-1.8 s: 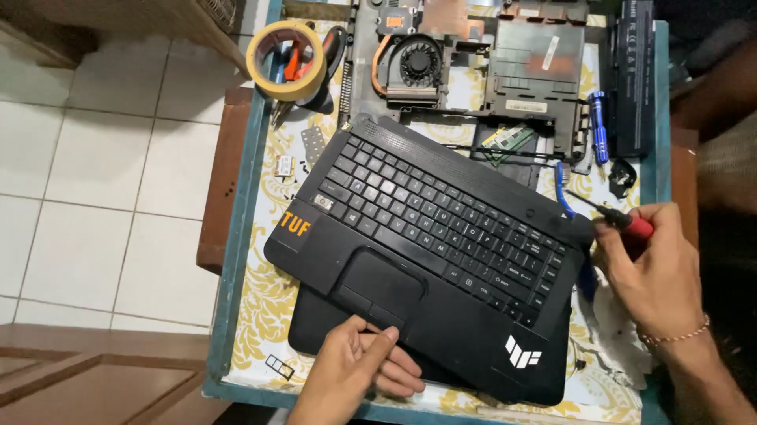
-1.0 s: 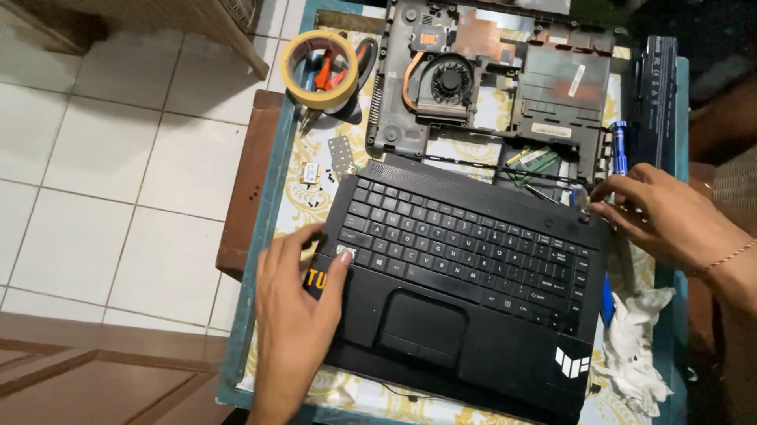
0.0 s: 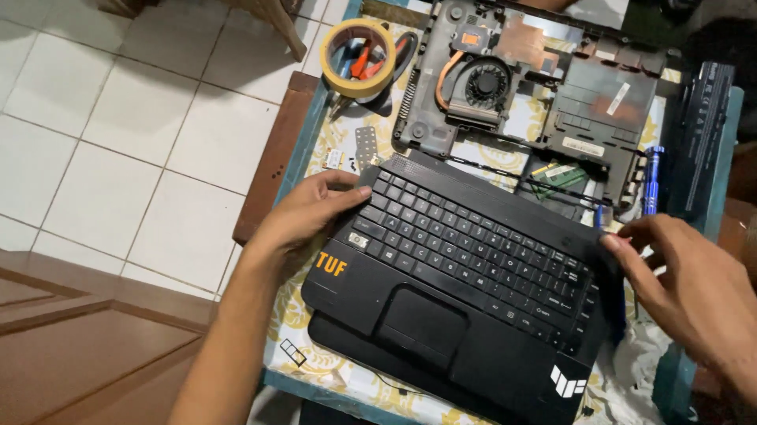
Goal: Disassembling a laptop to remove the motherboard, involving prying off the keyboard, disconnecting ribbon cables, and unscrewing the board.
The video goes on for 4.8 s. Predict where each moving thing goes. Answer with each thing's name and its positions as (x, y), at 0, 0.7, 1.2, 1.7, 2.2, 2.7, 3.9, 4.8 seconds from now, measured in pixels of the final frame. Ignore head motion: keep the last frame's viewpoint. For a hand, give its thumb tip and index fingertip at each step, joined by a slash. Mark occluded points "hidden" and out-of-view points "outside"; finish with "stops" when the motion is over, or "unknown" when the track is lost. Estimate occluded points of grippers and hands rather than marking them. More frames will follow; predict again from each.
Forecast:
black laptop top case with TUF sticker: (455, 283) (457, 288) (449, 304) (446, 305) (449, 301) (447, 299) (435, 292) (425, 291)
black laptop keyboard: (471, 256) (472, 257) (462, 274) (459, 277) (460, 271) (456, 271) (449, 260) (432, 263)
small translucent red screwdriver: hidden hidden (509, 201) (509, 201) (507, 199) (527, 185) (391, 247) hidden
left hand: (368, 192)/(363, 183) (376, 214)/(379, 180) (364, 237)/(369, 204) (365, 237)/(367, 217) (358, 248)/(333, 224) (342, 288)/(326, 251) (338, 281)/(349, 262) (330, 282)/(327, 271)
right hand: (603, 238)/(621, 243) (590, 324)/(582, 293) (584, 337)/(578, 309) (612, 307)/(629, 330) (534, 209)/(534, 195) (534, 210)/(543, 185) (364, 260)/(346, 252) (349, 259)/(356, 251)

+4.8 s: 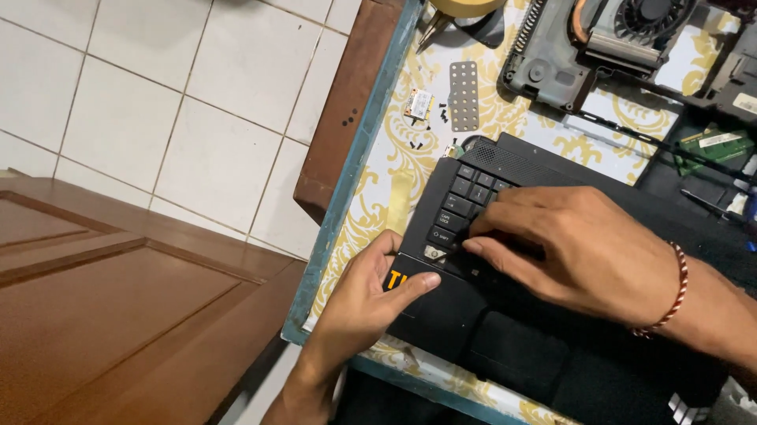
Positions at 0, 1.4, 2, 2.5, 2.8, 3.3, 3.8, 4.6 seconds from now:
small translucent red screwdriver: hidden (435, 307) (459, 307) (609, 327) (690, 331) (722, 339) outside outside
left hand: (434, 273)/(425, 257) (429, 278)/(425, 254) (437, 266)/(448, 247) (443, 266)/(445, 241) (448, 269)/(413, 216) (471, 272)/(488, 201) (541, 311)/(594, 210) (553, 323)/(662, 241)
right hand: (471, 254)/(472, 239) (431, 342)/(427, 320) (454, 330)/(459, 319) (620, 336)/(628, 326) (706, 345)/(725, 340) (738, 350)/outside outside outside

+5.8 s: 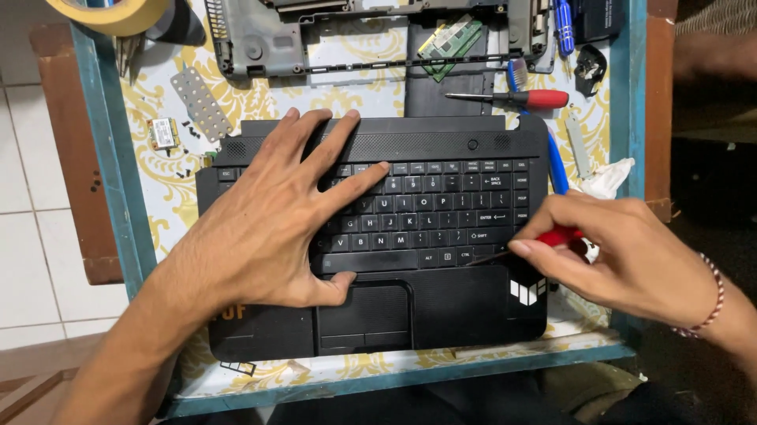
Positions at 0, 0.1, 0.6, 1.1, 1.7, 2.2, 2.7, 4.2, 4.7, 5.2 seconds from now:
small translucent red screwdriver: (535, 242) (528, 241) (496, 205) hidden hidden (481, 300) (563, 314) (542, 197) (566, 218) (550, 212)
left hand: (348, 283)/(384, 165) (347, 284)/(383, 165) (345, 284)/(381, 166) (344, 287)/(377, 168) (343, 287)/(376, 169) (341, 290)/(371, 172) (340, 283)/(372, 165) (342, 282)/(377, 167) (343, 282)/(375, 166) (350, 276)/(382, 166)
right hand: (521, 255)/(524, 254) (508, 257)/(519, 256) (463, 227)/(509, 230) (464, 278)/(504, 277) (463, 267)/(494, 257) (474, 313)/(497, 292) (565, 332)/(547, 315) (512, 207)/(526, 215) (543, 223)/(550, 225) (522, 226)/(535, 232)

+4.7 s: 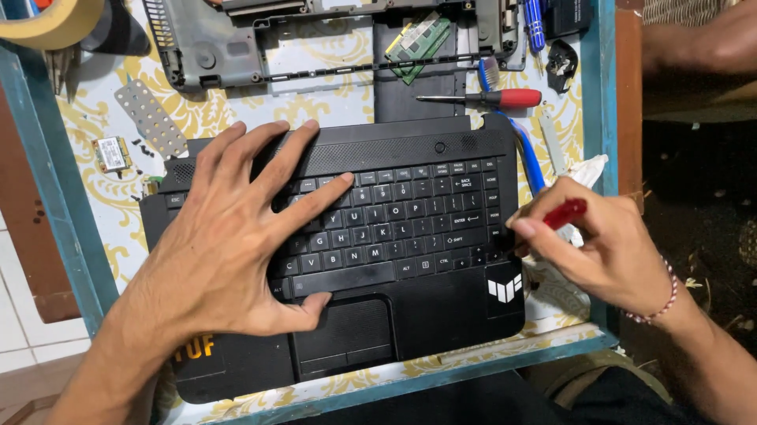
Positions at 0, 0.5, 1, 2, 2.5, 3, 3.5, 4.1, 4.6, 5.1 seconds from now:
small translucent red screwdriver: (544, 222) (528, 216) (522, 275) (555, 292) (564, 309) (578, 346) (581, 344) (568, 281) (550, 240) (551, 237)
left hand: (321, 303)/(346, 181) (328, 296)/(353, 182) (322, 298)/(351, 186) (318, 299)/(347, 185) (317, 299)/(342, 182) (314, 307)/(334, 182) (310, 305)/(334, 187) (298, 290)/(315, 199) (324, 322)/(333, 184) (317, 301)/(350, 185)
right hand: (522, 228)/(529, 229) (501, 232)/(514, 235) (483, 293)/(515, 282) (527, 287)/(549, 273) (544, 307)/(547, 288) (568, 350)/(556, 308) (566, 326)/(553, 288) (538, 250)/(552, 203) (516, 238)/(524, 213) (516, 236)/(539, 214)

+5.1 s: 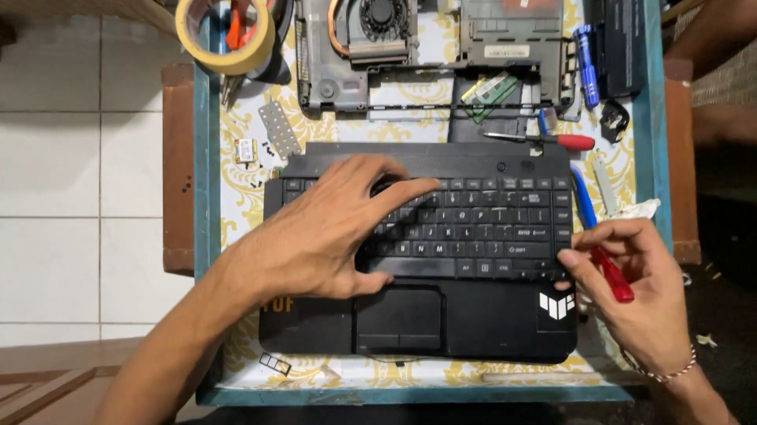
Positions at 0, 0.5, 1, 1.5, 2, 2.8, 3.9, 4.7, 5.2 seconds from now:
black laptop keyboard: (423, 228) (431, 216) (442, 217) (440, 266) (438, 270) (429, 276) (426, 272) (480, 233) outside
small translucent red screwdriver: (601, 262) (595, 258) (612, 253) (635, 246) (467, 226) (443, 223) (515, 268) (573, 202) (564, 212)
left hand: (387, 280)/(434, 183) (400, 272)/(452, 167) (401, 253)/(466, 161) (425, 247)/(443, 248) (428, 282)/(420, 287) (418, 288)/(421, 288) (415, 287)/(420, 289) (445, 254)/(464, 212) (419, 9)/outside
right hand: (567, 258)/(590, 241) (570, 253)/(585, 241) (591, 244)/(599, 215) (610, 233)/(596, 232) (465, 215)/(456, 211) (463, 204)/(461, 215) (474, 256)/(438, 244) (574, 174)/(546, 147) (548, 178)/(550, 159)

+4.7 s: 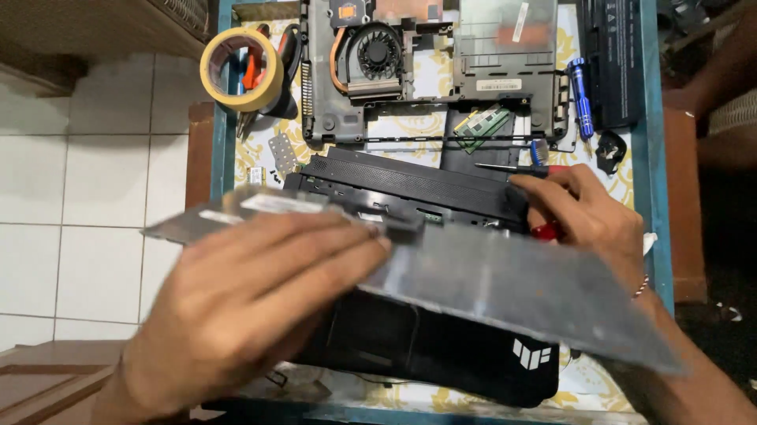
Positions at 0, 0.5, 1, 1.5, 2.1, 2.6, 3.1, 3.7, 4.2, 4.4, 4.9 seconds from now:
black laptop keyboard: (414, 266) (397, 31) (413, 63) (406, 74) stops
small translucent red screwdriver: (544, 231) (534, 241) (537, 251) (519, 266) (518, 268) (522, 268) (519, 269) (512, 263) (514, 257) (511, 255) (526, 252)
left hand: (362, 286)/(380, 250) (394, 53)/(426, 31) (421, 107)/(420, 66) (392, 273)/(382, 274) (396, 276)/(388, 272) (353, 284)/(383, 283) (407, 286)/(393, 286) (262, 147)/(251, 149) (229, 142)/(225, 133) (356, 263)/(357, 249) (395, 276)/(397, 264)
right hand: (547, 204)/(516, 178) (520, 207)/(518, 190) (513, 212)/(504, 197) (480, 226)/(481, 212) (479, 228)/(476, 214) (485, 228)/(485, 214) (483, 234)/(480, 218) (478, 231)/(472, 222) (479, 227)/(473, 216) (479, 223)/(473, 212) (485, 225)/(494, 218)

